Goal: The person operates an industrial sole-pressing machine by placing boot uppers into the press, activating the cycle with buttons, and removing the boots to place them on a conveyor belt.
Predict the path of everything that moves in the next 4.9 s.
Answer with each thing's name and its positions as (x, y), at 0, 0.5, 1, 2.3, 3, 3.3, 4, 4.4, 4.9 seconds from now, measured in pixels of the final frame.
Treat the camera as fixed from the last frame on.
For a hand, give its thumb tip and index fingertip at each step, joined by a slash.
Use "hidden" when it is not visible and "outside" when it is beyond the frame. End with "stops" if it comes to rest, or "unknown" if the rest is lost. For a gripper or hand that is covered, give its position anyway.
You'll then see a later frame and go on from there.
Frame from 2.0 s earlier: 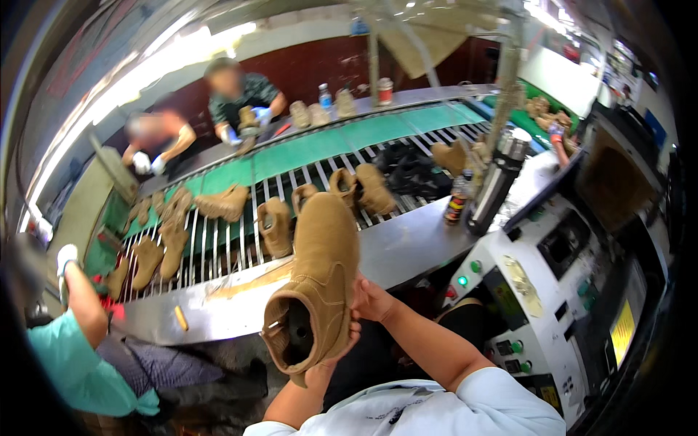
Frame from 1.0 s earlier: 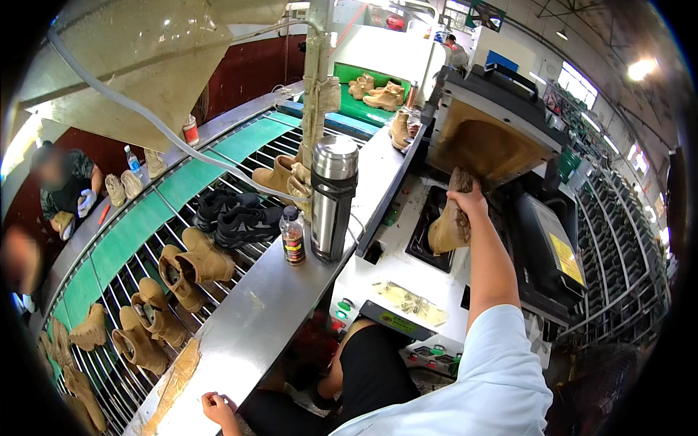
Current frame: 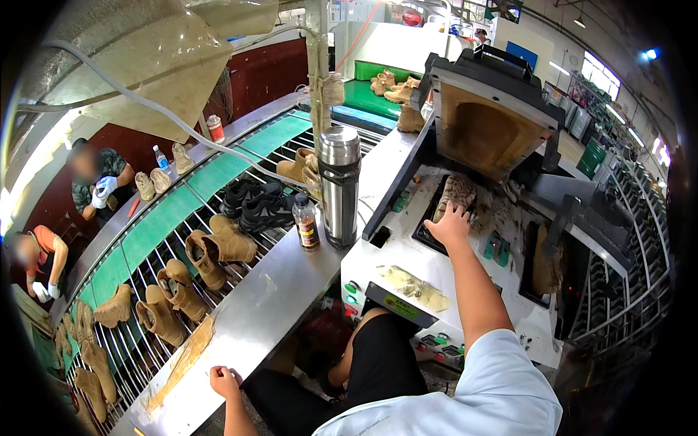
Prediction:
tan suede boot: (546, 262) (546, 262) (550, 257) (433, 331) (139, 354) (152, 328) (154, 318) stops
tan suede boot: (113, 307) (113, 307) (113, 307) (113, 307) (113, 307) (113, 307) (113, 307) (121, 298) (124, 381)
left hand: (221, 369)/(222, 370) (255, 347)/(250, 344) (339, 291)/(347, 286) (358, 394)/(361, 360) (146, 366)/(138, 361) (163, 334)/(152, 332) (124, 309)/(124, 317) (121, 299)/(119, 312) (134, 419)/(133, 393)
right hand: (430, 220)/(452, 203) (443, 233)/(457, 212) (545, 275)/(563, 262) (414, 386)/(424, 343) (309, 392)/(304, 379) (285, 366)/(282, 350) (221, 348)/(215, 341) (219, 347)/(213, 340) (214, 347)/(211, 335)

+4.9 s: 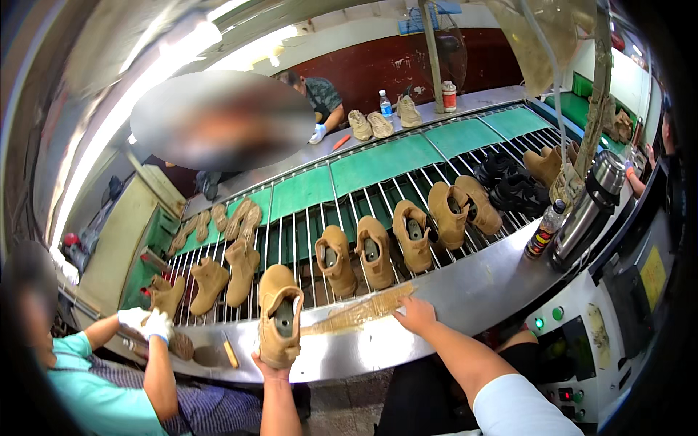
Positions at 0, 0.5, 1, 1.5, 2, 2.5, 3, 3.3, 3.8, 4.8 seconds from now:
tan suede boot: (648, 275) (648, 275) (648, 275) (648, 275) (648, 275) (648, 275) (648, 275) (648, 275) (648, 275) (650, 312)
tan suede boot: (279, 316) (491, 365) (575, 398) hidden hidden hidden hidden hidden hidden hidden
left hand: (253, 351)/(271, 324) (414, 404)/(432, 378) (515, 406)/(520, 399) (582, 409)/(592, 387) (456, 359)/(456, 362) (451, 370)/(450, 370) (529, 410)/(527, 408) (566, 415)/(563, 414) (461, 368)/(461, 370) (461, 369)/(463, 369)
right hand: (397, 312)/(400, 299) (523, 370)/(498, 353) (571, 414)/(587, 372) unknown

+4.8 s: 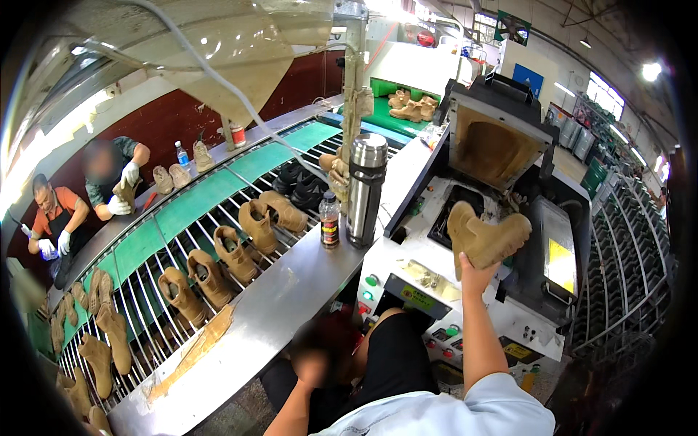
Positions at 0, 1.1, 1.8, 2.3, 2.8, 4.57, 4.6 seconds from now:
tan suede boot: (485, 238) (147, 321) (172, 304) stops
left hand: (322, 360)/(325, 359) (152, 324)/(144, 325) (194, 354)/(183, 350) (221, 372)/(210, 367) (219, 374)/(209, 365) unknown
right hand: (464, 254)/(495, 247) (406, 275)/(409, 270) (452, 219)/(463, 210) (479, 218)/(483, 215) (476, 219)/(483, 214) (467, 303)/(467, 293) (466, 303)/(466, 294)

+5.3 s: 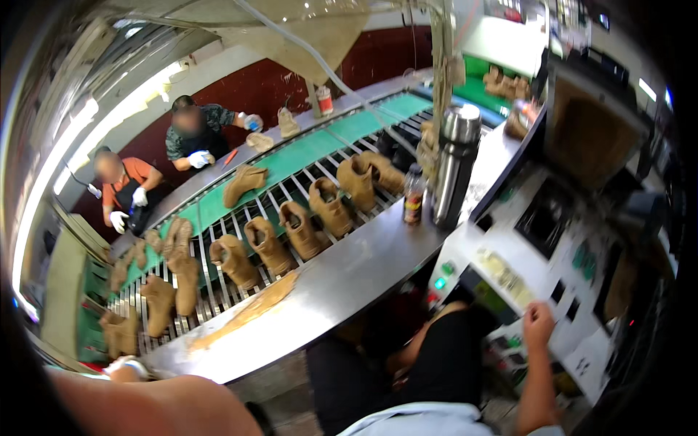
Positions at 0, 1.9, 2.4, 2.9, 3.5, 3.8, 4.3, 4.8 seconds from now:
right hand: (531, 305)/(532, 305) (521, 311)/(522, 309) (524, 308)/(524, 306) (516, 307)/(518, 307) (523, 309)/(523, 310) (522, 311)/(522, 310) (525, 310)/(525, 305) (613, 286)/(631, 276)

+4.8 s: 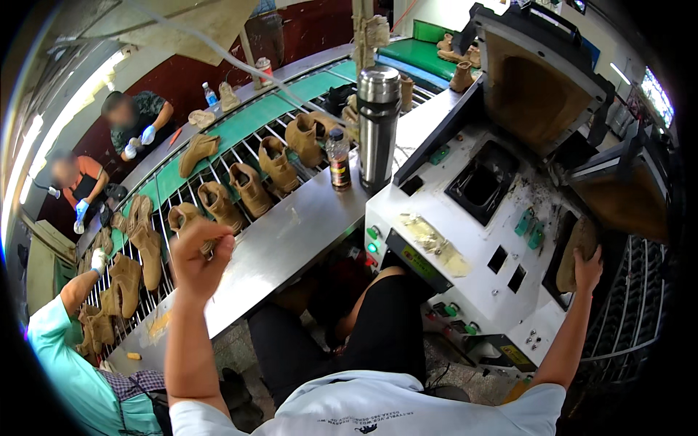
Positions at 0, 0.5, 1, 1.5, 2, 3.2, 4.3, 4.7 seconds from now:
tan suede boot: (577, 253) (581, 254) (576, 293) (235, 289) (171, 251) (177, 240) stops
tan suede boot: (197, 153) (197, 153) (197, 153) (197, 153) (197, 153) (197, 153) (204, 150) (208, 164)
left hand: (229, 238)/(225, 233) (286, 324)/(285, 325) (316, 320)/(317, 319) (224, 321)/(235, 299) (177, 258)/(170, 256) (262, 230)/(256, 239) (272, 229)/(273, 233) (277, 229)/(274, 237)
right hand: (579, 254)/(600, 245) (583, 245)/(608, 234) (558, 305)/(583, 310) (311, 333)/(303, 306) (317, 303)/(316, 290) (225, 160)/(227, 150) (216, 143)/(218, 145) (215, 135)/(220, 138)

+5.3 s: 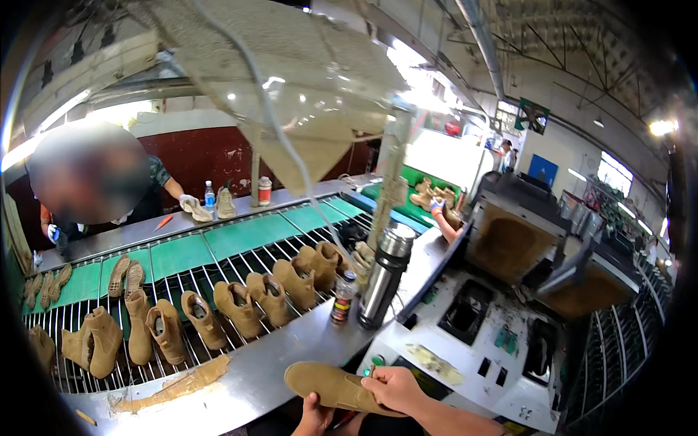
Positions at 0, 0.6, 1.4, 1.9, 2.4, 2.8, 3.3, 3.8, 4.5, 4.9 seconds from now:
tan suede boot: (344, 389) (432, 426) (559, 359) (557, 331) (548, 340) (548, 342) (548, 342) hidden hidden hidden
tan suede boot: (75, 344) (75, 344) (75, 344) (75, 344) (75, 344) (75, 344) (75, 344) (75, 344) (97, 342) (103, 333)
left hand: (313, 395)/(325, 375) (398, 398)/(425, 383) (347, 408)/(348, 409) (343, 410)/(343, 411) (341, 410)/(342, 410) (372, 423)/(372, 424) (448, 428)/(447, 430) (243, 398)/(244, 396) (94, 359)/(101, 367) (116, 356)/(101, 356)
right hand: (363, 380)/(371, 392) (458, 418)/(438, 422) (554, 382)/(577, 354) (555, 333)/(577, 312) (539, 347)/(562, 332) (541, 381)/(546, 381) (522, 435)/(519, 432) (401, 424)/(404, 424) (384, 415)/(392, 418) (373, 417)/(382, 422)

